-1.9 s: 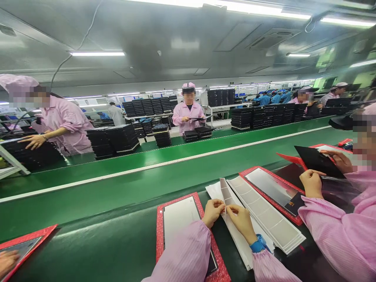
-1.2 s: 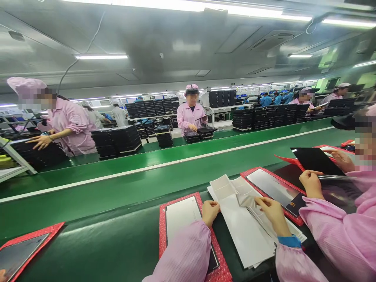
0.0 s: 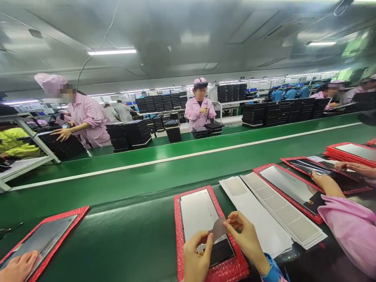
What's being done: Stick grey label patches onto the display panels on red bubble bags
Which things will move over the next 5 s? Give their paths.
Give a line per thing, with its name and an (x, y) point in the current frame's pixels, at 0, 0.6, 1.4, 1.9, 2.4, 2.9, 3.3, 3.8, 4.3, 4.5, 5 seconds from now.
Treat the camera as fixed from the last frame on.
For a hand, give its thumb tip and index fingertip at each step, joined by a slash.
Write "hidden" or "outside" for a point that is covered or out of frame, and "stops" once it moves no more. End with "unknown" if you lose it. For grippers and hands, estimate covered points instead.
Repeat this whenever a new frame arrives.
display panel on red bubble bag: (203, 227) (203, 227) (203, 227) (203, 227) (203, 227) (203, 227) (203, 227) (203, 230) (181, 236) (150, 233) (51, 239)
grey label patch: (219, 229) (218, 250) (218, 250) (218, 250) (216, 251) (214, 252) (214, 252) (214, 252) (214, 252) (214, 252) hidden
left hand: (211, 234)/(214, 239) (208, 249)/(207, 258) (208, 251)/(207, 258) (208, 254)/(206, 256) (211, 265)/(217, 248) (195, 273)/(191, 246) (196, 275)/(193, 250) (191, 264)/(189, 245) (156, 231)/(155, 227) (137, 234)/(136, 229) (231, 185)/(231, 187)
right hand: (226, 222)/(228, 219) (230, 240)/(234, 234) (230, 242)/(234, 241) (230, 243)/(233, 243) (222, 273)/(217, 245) (208, 281)/(208, 250) (214, 273)/(213, 245) (229, 265)/(229, 239) (245, 222)/(242, 207) (243, 195)/(240, 189) (234, 191)/(231, 188)

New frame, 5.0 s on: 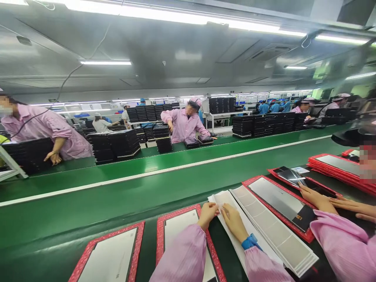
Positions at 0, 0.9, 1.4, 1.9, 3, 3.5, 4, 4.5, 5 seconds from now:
grey label patch: hidden (227, 201) (254, 203) (210, 267) outside outside outside outside outside
white backing sheet: (241, 231) (240, 233) (246, 240) stops
left hand: (220, 203)/(220, 205) (223, 203)/(224, 207) (222, 206)/(220, 206) (206, 257)/(205, 263) outside outside outside outside outside
right hand: (223, 210)/(221, 205) (227, 205)/(224, 207) (256, 207)/(255, 207) (218, 260)/(217, 240) outside/(225, 280) outside outside outside outside

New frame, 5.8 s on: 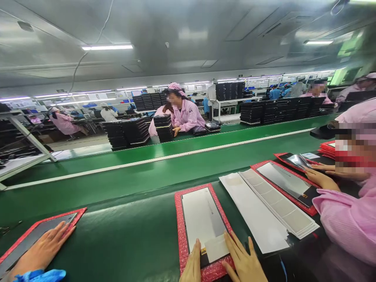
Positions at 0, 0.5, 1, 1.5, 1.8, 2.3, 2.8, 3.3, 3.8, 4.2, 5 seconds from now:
display panel on red bubble bag: (204, 224) (202, 227) (195, 229) (66, 228) stops
grey label patch: hidden hidden hidden hidden hidden (235, 175) (237, 176) (262, 168) (229, 207) (218, 240) (218, 246)
white backing sheet: (253, 211) (253, 211) (253, 211) (253, 211) (247, 204) (246, 203) (245, 203) (251, 207) (253, 209) stops
left hand: (197, 265)/(198, 247) (198, 261)/(188, 234) (172, 223)/(171, 222) (171, 210)/(170, 206) (227, 181)/(226, 180) (234, 177)/(233, 179) (236, 177)/(234, 180) (230, 177)/(227, 177) (229, 218)/(225, 217) (212, 236)/(210, 239) (212, 248)/(207, 235)
right hand: (222, 263)/(222, 239) (227, 260)/(229, 236) unknown

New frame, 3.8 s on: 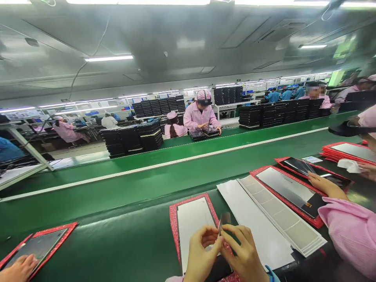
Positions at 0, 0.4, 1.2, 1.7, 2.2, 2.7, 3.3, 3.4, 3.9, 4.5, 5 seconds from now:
grey label patch: (224, 222) (213, 261) (213, 267) stops
left hand: (223, 236)/(220, 234) (205, 256)/(204, 260) (207, 271)/(201, 254) (207, 271)/(202, 252) (206, 272)/(202, 252) stops
right hand: (223, 246)/(220, 234) (219, 244)/(221, 239) (230, 261)/(226, 240) (231, 263)/(226, 243) (230, 263)/(226, 243) (230, 263)/(226, 246) (231, 265)/(226, 255) stops

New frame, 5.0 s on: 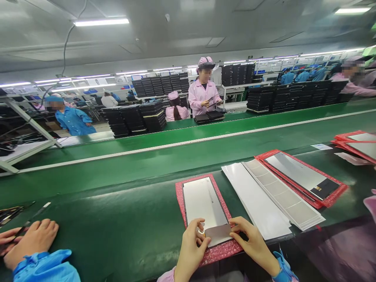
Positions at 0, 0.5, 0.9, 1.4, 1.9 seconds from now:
left hand: (209, 237)/(206, 222) (208, 236)/(207, 222) (204, 237)/(202, 221) (205, 247)/(213, 231) (198, 250)/(200, 235)
right hand: (234, 232)/(229, 223) (234, 232)/(229, 224) (235, 234)/(235, 214) (220, 254)/(222, 228) (202, 257)/(203, 234)

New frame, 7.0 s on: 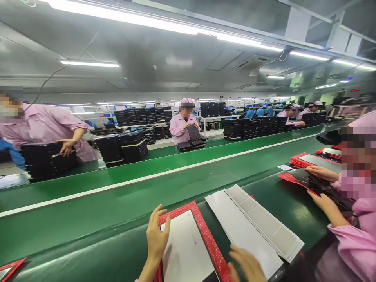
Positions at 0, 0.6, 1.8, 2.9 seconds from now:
sheet of grey label patches: (263, 220) (260, 216) (246, 229) (246, 230)
left hand: (169, 217)/(167, 213) (202, 229)/(200, 221) (259, 257)/(249, 246) (254, 263)/(249, 251)
right hand: (241, 260)/(240, 246) (273, 233)/(273, 237) (258, 266)/(253, 259) (258, 261)/(252, 261)

